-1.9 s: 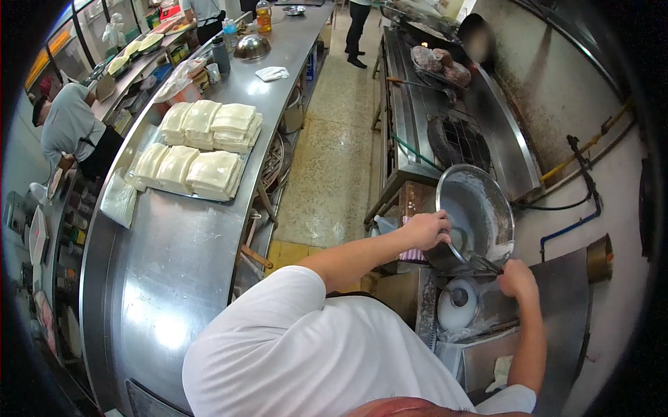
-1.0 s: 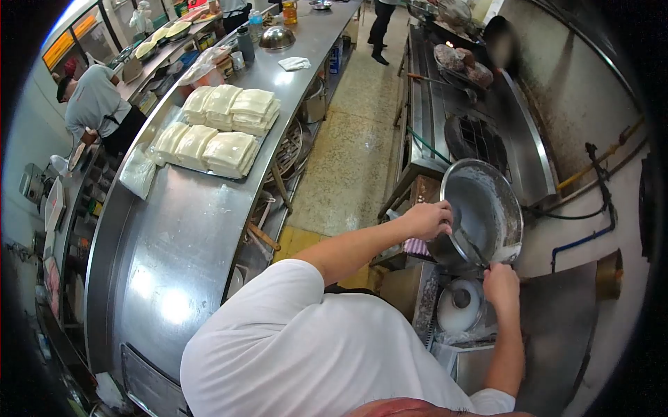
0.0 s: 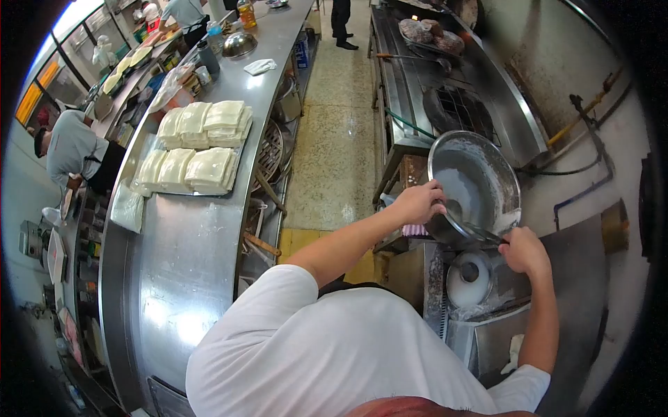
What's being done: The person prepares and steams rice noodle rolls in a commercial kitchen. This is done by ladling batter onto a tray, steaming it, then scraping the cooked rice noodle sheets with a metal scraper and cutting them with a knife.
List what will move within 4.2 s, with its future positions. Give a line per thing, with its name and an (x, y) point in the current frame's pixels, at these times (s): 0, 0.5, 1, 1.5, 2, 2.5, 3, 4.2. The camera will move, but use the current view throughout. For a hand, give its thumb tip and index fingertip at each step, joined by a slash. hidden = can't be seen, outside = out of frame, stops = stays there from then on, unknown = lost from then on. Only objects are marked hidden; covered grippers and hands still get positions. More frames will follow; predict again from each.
metal ladle: (472, 226) (475, 224) (479, 220) (479, 218) (484, 216) (479, 211) (476, 206) (479, 223)
right hand: (503, 247)/(509, 245) (506, 248)/(509, 248) (504, 247)/(510, 250) (506, 248)/(509, 248) (500, 251)/(501, 250) (500, 249)/(501, 249) (493, 246)/(493, 248) (506, 248)/(505, 247)

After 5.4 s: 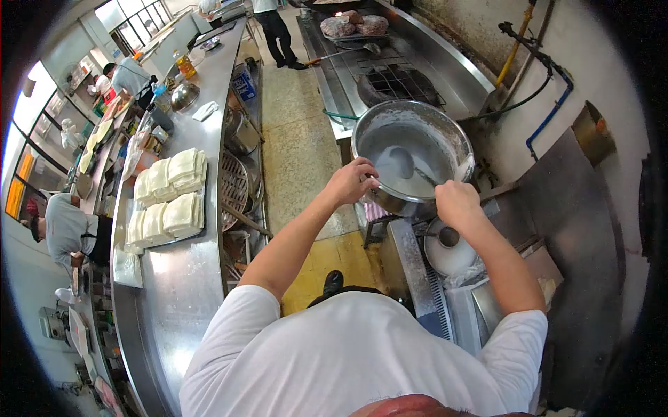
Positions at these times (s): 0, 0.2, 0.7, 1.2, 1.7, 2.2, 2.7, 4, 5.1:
metal ladle: (416, 171) (436, 183) (435, 187) (414, 182) (427, 196) stops
steel steamer lid: (517, 287) (517, 287) (517, 287) (517, 287) (517, 287) (517, 287) (517, 287) (527, 307) (193, 254)
stained folded rag: (547, 290) (547, 290) (547, 290) (547, 290) (547, 290) (547, 290) (547, 290) (555, 306) (170, 284)
left hand: (376, 182)/(375, 177) (377, 182)/(375, 177) (375, 181)/(375, 176) (377, 182)/(376, 174) (380, 181)/(381, 172) (416, 302)/(419, 300) (447, 344)/(448, 340) (354, 330)/(355, 324) (196, 360)/(195, 357)
right hand: (446, 201)/(445, 201) (461, 197)/(459, 196) (460, 194)/(457, 193) (446, 195)/(453, 186) (444, 310)/(458, 298) (491, 379)/(494, 376) (490, 406)/(488, 407) (555, 309)/(557, 313) (177, 294)/(181, 287)

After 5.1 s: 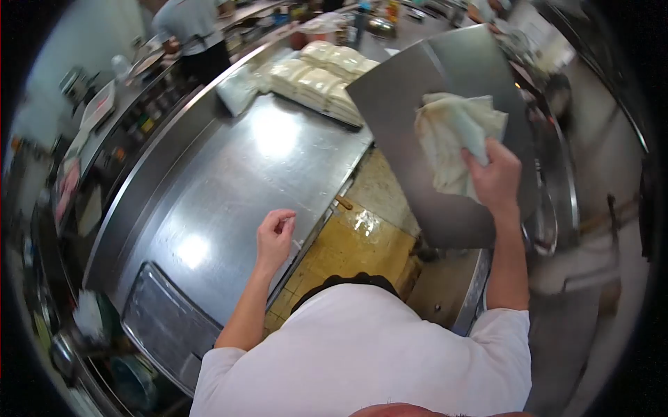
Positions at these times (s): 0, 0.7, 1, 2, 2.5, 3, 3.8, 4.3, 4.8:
steel steamer lid: (449, 141) (308, 168) (299, 160) (303, 153) stops
stained folded rag: (457, 141) (301, 144) (296, 136) stops
left hand: (291, 219)/(293, 214) (261, 260)/(257, 255) (270, 262)/(263, 259) (248, 235)/(244, 228) (243, 260)/(243, 253) (271, 276)/(272, 269) (329, 317)/(325, 309) (330, 315)/(329, 304) (301, 335)/(304, 326)
right hand: (466, 153)/(482, 154) (309, 140)/(310, 135) (301, 132)/(303, 128) (342, 169)/(344, 168) (324, 244)/(326, 237) (339, 275)/(343, 268) (378, 310)/(380, 304) (380, 316)/(383, 310) (327, 341)/(330, 334)

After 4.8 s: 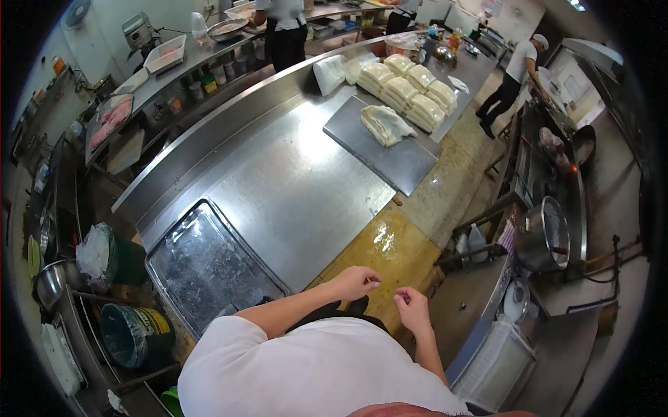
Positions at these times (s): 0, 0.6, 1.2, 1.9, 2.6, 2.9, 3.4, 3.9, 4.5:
white steaming cloth: (496, 367) (496, 367) (496, 367) (488, 369) (501, 371) (511, 373) (495, 308) (335, 177) (243, 101)
steamed rice noodle sheet: (499, 367) (499, 367) (499, 367) (493, 371) (505, 370) (517, 378) (499, 314) (337, 171) (244, 100)
left hand: (378, 286)/(379, 280) (414, 329)/(414, 324) (454, 396)/(454, 392) (535, 344)/(535, 341) (544, 342)/(544, 340) (547, 305)/(547, 303) (470, 219)/(468, 217) (197, 127)/(201, 129) (155, 106)/(157, 108)
right hand: (397, 297)/(399, 292) (440, 356)/(441, 352) outside (498, 412)/(496, 415) (507, 416)/outside (524, 415)/(524, 416) (567, 345)/(568, 342) (461, 97)/(463, 94) (328, 43)/(329, 42)

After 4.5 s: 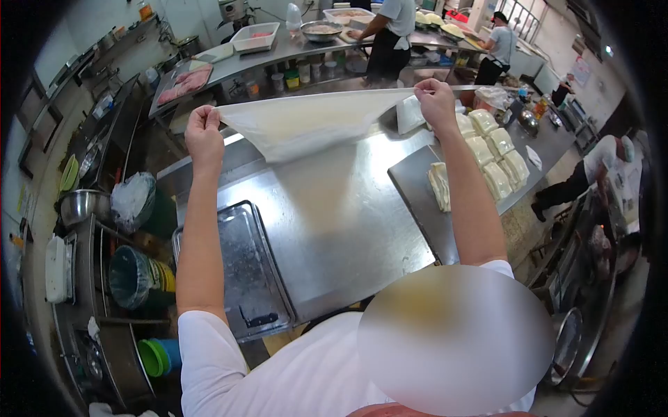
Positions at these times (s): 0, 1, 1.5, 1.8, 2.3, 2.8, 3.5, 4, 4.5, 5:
white steaming cloth: (313, 123) (335, 207) (331, 218) (328, 216) (329, 215) (331, 217) (334, 225) (341, 235) (358, 246) (361, 258)
steamed rice noodle sheet: (313, 125) (345, 206) (329, 204) stops
left hand: (215, 109)/(217, 112) (328, 228)/(325, 223) (304, 184)/(296, 178) (316, 181)/(307, 169) (278, 180)/(271, 171) (269, 184)/(267, 182) (285, 215)/(284, 210) (299, 274)/(298, 270) (357, 281)/(354, 270) (369, 290)/(372, 281)
right hand: (416, 90)/(417, 88) (390, 235)/(386, 231) (339, 171)/(343, 166) (321, 168)/(330, 158) (359, 157)/(361, 147) (366, 153)/(366, 153) (361, 200)/(353, 184) (405, 238)/(399, 232) (418, 264)/(415, 252) (417, 302)/(419, 294)

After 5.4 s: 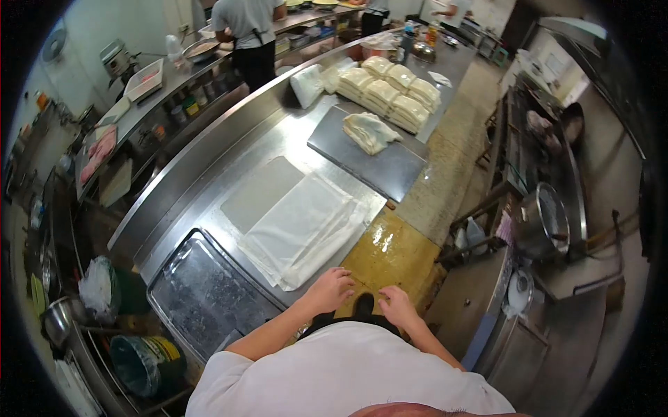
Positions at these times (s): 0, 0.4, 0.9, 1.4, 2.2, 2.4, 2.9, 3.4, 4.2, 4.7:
white steaming cloth: hidden hidden outside outside outside outside outside hidden (556, 404) (568, 354)
left hand: (351, 293)/(352, 284) (380, 331)/(384, 324) outside outside outside outside outside unknown
right hand: (381, 300)/(382, 291) (418, 349)/(422, 340) outside outside outside outside outside unknown

